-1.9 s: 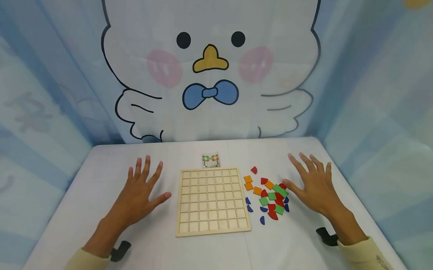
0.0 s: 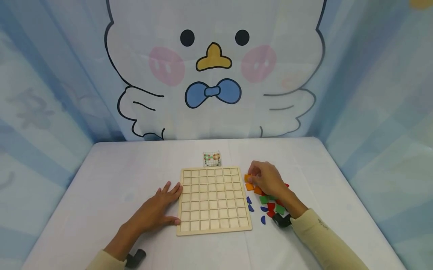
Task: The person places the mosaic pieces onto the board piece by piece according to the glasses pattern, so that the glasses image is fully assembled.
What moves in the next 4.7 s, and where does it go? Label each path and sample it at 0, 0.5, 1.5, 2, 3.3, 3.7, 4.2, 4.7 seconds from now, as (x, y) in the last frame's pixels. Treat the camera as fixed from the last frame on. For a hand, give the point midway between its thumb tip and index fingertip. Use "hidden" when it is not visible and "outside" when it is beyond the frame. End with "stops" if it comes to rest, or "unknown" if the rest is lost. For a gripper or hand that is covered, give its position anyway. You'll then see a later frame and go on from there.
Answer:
orange square tile: (248, 178) (239, 184) stops
red quarter-circle tile: hidden hidden hidden (256, 169) (236, 176) stops
right hand: (248, 177) (240, 182) (242, 177) (256, 168) (237, 175) (235, 176) (237, 175) (250, 179)

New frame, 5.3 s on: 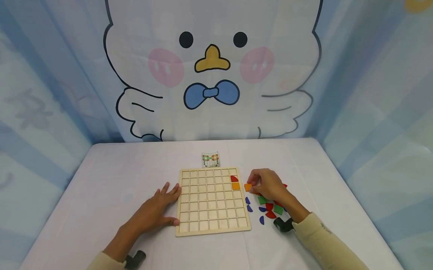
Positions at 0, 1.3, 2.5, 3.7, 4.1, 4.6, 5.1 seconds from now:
orange square tile: (248, 187) (226, 178) stops
red quarter-circle tile: (264, 181) (264, 181) (264, 181) (261, 180) (248, 176) (231, 176) (220, 179)
right hand: (250, 186) (229, 176) (254, 170) (262, 180) (248, 176) (232, 174) (222, 176)

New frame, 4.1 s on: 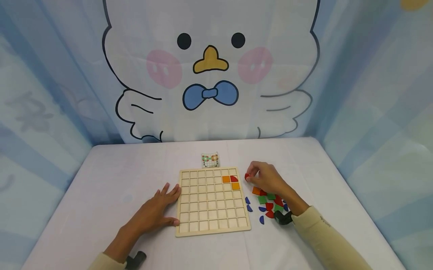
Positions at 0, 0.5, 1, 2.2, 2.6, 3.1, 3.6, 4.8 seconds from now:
red quarter-circle tile: (247, 176) (230, 176) (219, 179) stops
orange square tile: (256, 191) (256, 191) (256, 191) (256, 191) (256, 191) (256, 189) (245, 187) (218, 187)
right hand: (248, 176) (231, 174) (221, 176) (235, 175) (253, 182) (255, 189) (246, 184) (221, 185)

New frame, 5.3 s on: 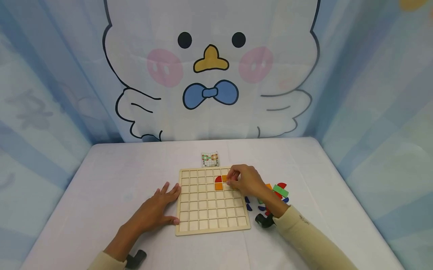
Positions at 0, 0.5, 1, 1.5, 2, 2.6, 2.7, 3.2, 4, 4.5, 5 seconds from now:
red quarter-circle tile: (262, 192) (262, 192) (262, 192) (261, 191) (253, 184) (240, 183) (239, 182) (231, 184) (219, 193) stops
right hand: (229, 181) (253, 181) (262, 189) (263, 191) (252, 185) (241, 184) (238, 183) (232, 183) (222, 192) (222, 191) (225, 188)

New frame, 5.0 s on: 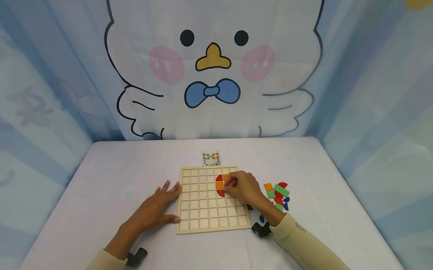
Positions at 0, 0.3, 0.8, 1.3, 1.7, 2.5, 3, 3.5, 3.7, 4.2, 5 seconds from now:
orange square tile: (268, 187) (268, 187) (268, 187) (266, 187) (259, 185) (231, 190) stops
right hand: (226, 187) (238, 183) (264, 180) (268, 185) (260, 183) (233, 187) (230, 189) (230, 190) (231, 188) (230, 190) (237, 188)

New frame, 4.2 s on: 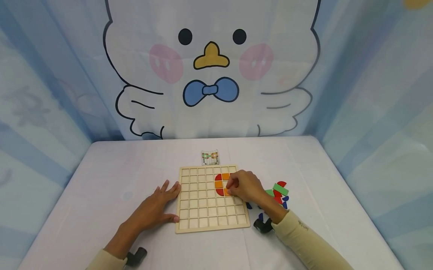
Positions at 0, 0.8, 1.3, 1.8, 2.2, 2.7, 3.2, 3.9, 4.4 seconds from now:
red quarter-circle tile: (281, 184) (281, 184) (281, 184) (281, 184) (282, 183) (283, 182) (269, 181) (238, 189) (236, 190)
right hand: (229, 189) (236, 186) (261, 181) (280, 181) (282, 182) (282, 182) (269, 179) (239, 187) (237, 188)

